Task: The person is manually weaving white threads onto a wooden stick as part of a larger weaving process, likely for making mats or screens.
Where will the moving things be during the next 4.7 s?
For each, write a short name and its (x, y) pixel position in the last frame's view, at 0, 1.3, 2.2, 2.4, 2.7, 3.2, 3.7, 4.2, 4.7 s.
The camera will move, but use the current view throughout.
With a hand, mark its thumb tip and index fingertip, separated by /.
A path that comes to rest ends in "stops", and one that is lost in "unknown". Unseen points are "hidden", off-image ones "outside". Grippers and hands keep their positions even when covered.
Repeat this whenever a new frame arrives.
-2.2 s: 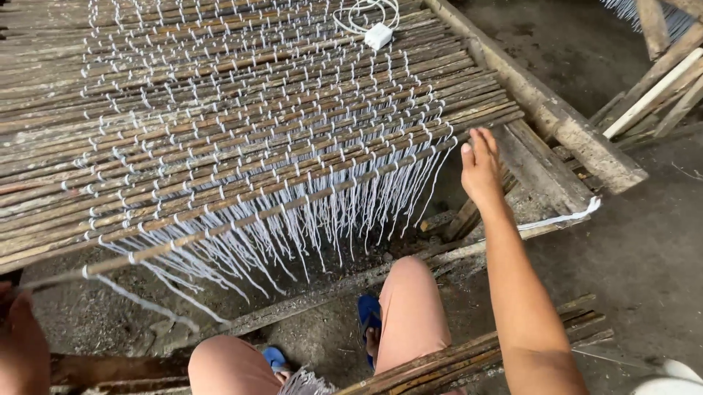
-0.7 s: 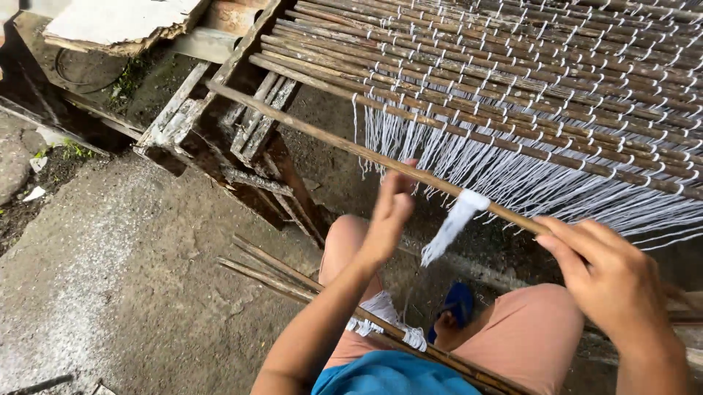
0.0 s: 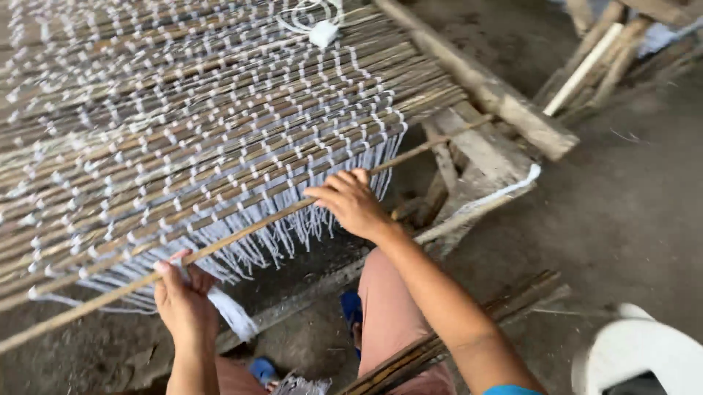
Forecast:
light brown wooden stick: (258, 227) (266, 224) (267, 229) (256, 241) (278, 225) (281, 219) (265, 224) stops
bunch of white threads: (220, 302) (219, 266) (215, 270) (198, 282) (185, 283) (185, 276) (200, 267) (204, 270) (197, 272)
left hand: (163, 261)/(191, 252) (221, 273)/(231, 272) (203, 277)/(208, 269) (199, 290)/(201, 287) (192, 283)/(203, 289) (192, 276)/(207, 289) (204, 272)/(206, 272) (206, 273)/(206, 272) (200, 279)/(204, 276)
right hand: (320, 200)/(306, 192) (234, 253)/(233, 253) (242, 252)/(240, 248) (266, 237)/(258, 232) (349, 190)/(341, 197) (421, 150)/(416, 157) (342, 246)/(344, 253) (209, 260)/(205, 255) (229, 240)/(231, 241)

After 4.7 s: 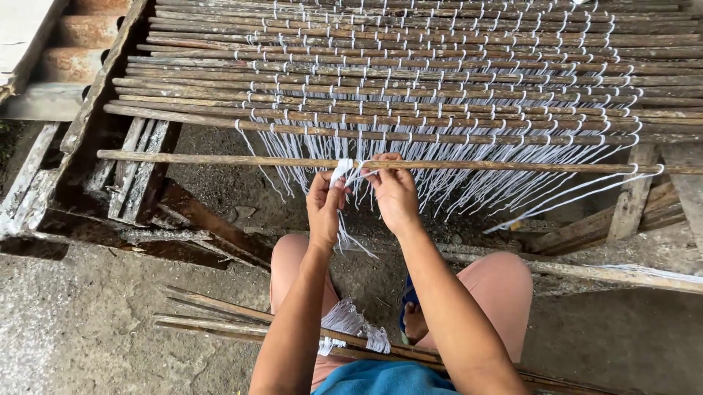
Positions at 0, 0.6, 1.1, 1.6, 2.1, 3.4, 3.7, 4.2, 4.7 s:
light brown wooden stick: (417, 165) (415, 167) (407, 177) (426, 178) (432, 177) (429, 179) (423, 179) (411, 176) (413, 175)
bunch of white threads: (342, 176) (334, 174) (333, 184) (316, 182) (315, 181) (313, 182) (323, 185) (329, 184) (334, 182)
left hand: (339, 182)/(343, 181) (333, 177)/(337, 182) (344, 179)/(351, 186) (332, 184)/(337, 181) (334, 184)/(338, 180) (329, 187)/(326, 179) (331, 190)/(327, 184) (333, 188)/(336, 186) (332, 186)/(339, 186)
right hand: (381, 163)/(381, 165) (395, 159)/(389, 163) (353, 185)/(351, 174) (503, 183)/(486, 184) (571, 183)/(551, 193) (464, 254)/(458, 257) (581, 218)/(608, 178) (368, 197)/(360, 188) (357, 179)/(357, 174)

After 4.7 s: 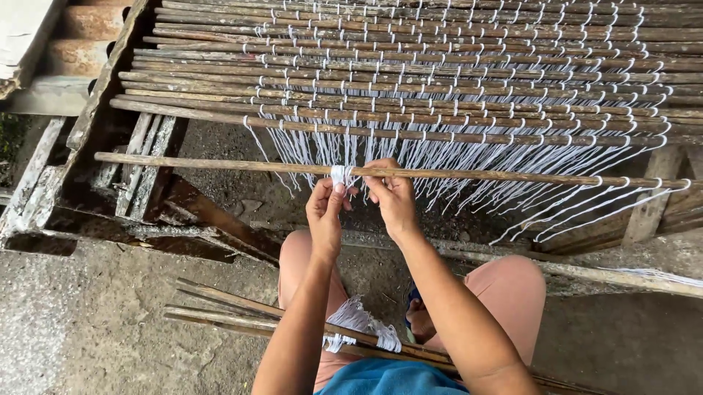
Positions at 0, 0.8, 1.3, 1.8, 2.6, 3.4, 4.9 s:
light brown wooden stick: (423, 173) (422, 174) (437, 175) (417, 169) (424, 173) (431, 171) (416, 178)
bunch of white threads: (342, 179) (326, 178) (327, 177) (333, 176) (334, 179) (332, 178) (315, 180)
left hand: (340, 183)/(347, 183) (332, 182)/(334, 182) (335, 183)/(340, 187) (333, 180)/(336, 179) (332, 186)/(336, 188) (335, 186)/(339, 186) (318, 185)/(321, 192)
right hand: (366, 176)/(365, 171) (432, 179)/(419, 182) (534, 185)/(523, 194) (401, 268)/(416, 280) (338, 183)/(339, 179) (335, 183)/(341, 184) (485, 181)/(465, 190)

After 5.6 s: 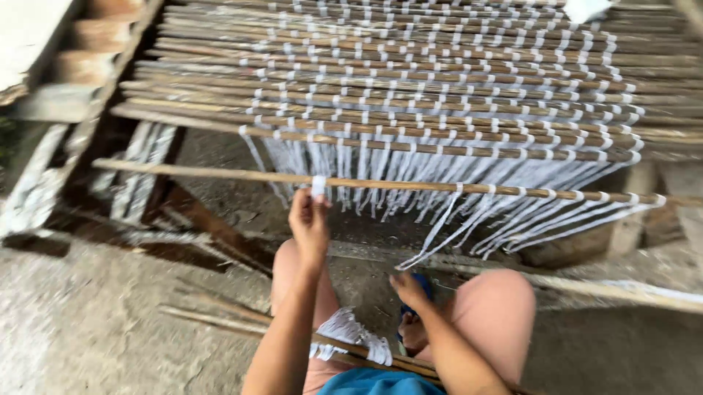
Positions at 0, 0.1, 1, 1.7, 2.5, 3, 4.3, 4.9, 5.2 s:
light brown wooden stick: (423, 187) (423, 185) (416, 187) (413, 187) (413, 189) (401, 194) (411, 194) stops
bunch of white threads: (319, 188) (321, 187) (321, 190) (324, 199) (322, 202) (313, 201) (320, 199) stops
left hand: (316, 195)/(321, 197) (318, 196)/(323, 197) (317, 202)/(326, 203) (334, 220)/(337, 222) (329, 218)/(336, 226) (314, 220)/(328, 219) (326, 205)/(334, 197) (314, 203)/(317, 203) (314, 202)/(317, 204)
right hand: (387, 278)/(397, 281) (382, 306)/(393, 309) (366, 194)/(365, 197) (369, 207)/(365, 203) (383, 212)/(381, 215) (361, 200)/(345, 203) (368, 320)/(386, 316) (322, 199)/(324, 197) (331, 197)/(332, 196)

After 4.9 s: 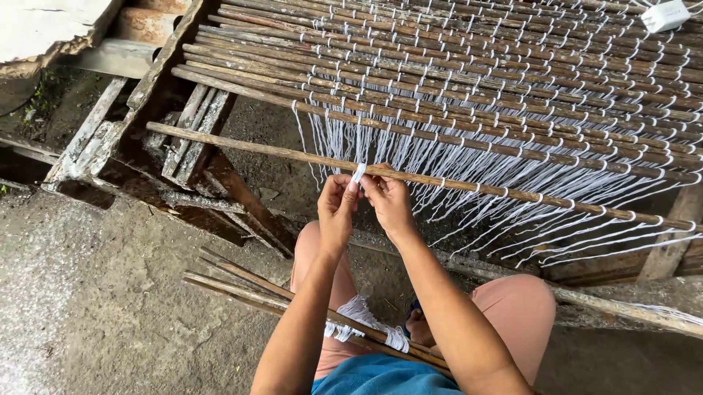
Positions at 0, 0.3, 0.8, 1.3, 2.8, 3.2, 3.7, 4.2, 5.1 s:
light brown wooden stick: (450, 183) (452, 184) (452, 185) (451, 184) (449, 184) (452, 183) (455, 182) (453, 182) (425, 175)
bunch of white threads: (358, 177) (358, 177) (355, 177) (356, 176) (349, 175) (351, 178) (352, 172) (341, 171) (321, 169)
left hand: (354, 183)/(356, 183) (353, 181)/(355, 184) (348, 182)/(351, 184) (349, 182)/(351, 186) (352, 178)/(354, 180) (353, 176)/(356, 179) (346, 179)/(351, 181) (323, 177)/(329, 175) (308, 187)/(313, 185)
right hand: (359, 180)/(361, 178) (369, 178)/(370, 178) (381, 178)/(379, 177) (382, 177)/(379, 177) (407, 174)/(380, 183) (368, 229)/(359, 249) (377, 288)/(393, 298) (356, 179)/(347, 180) (371, 277)/(375, 285)

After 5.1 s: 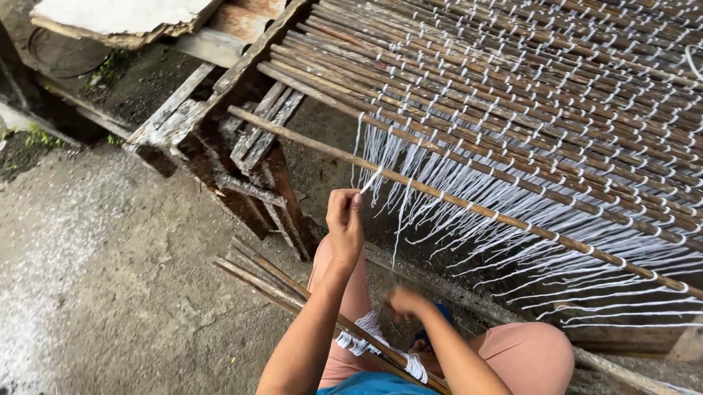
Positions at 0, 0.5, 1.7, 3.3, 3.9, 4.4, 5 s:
light brown wooden stick: (472, 206) (463, 206) (466, 209) (528, 193) hidden hidden (498, 182)
bunch of white threads: (371, 181) (368, 187) (352, 186) hidden hidden hidden hidden
dark stick with white thread bunch: hidden hidden hidden hidden (409, 379) (421, 366) (468, 242)
left hand: (356, 196)/(360, 195) (348, 193)/(352, 192) (339, 182)/(330, 171) (313, 164)/(335, 98) (338, 339)/(347, 333) (344, 330)/(343, 325) (431, 231)/(453, 210)
right hand: (386, 297)/(388, 305) (365, 191)/(358, 193) (364, 269)/(364, 252) outside (435, 393)/outside outside/(442, 384) (537, 297)/(530, 262)

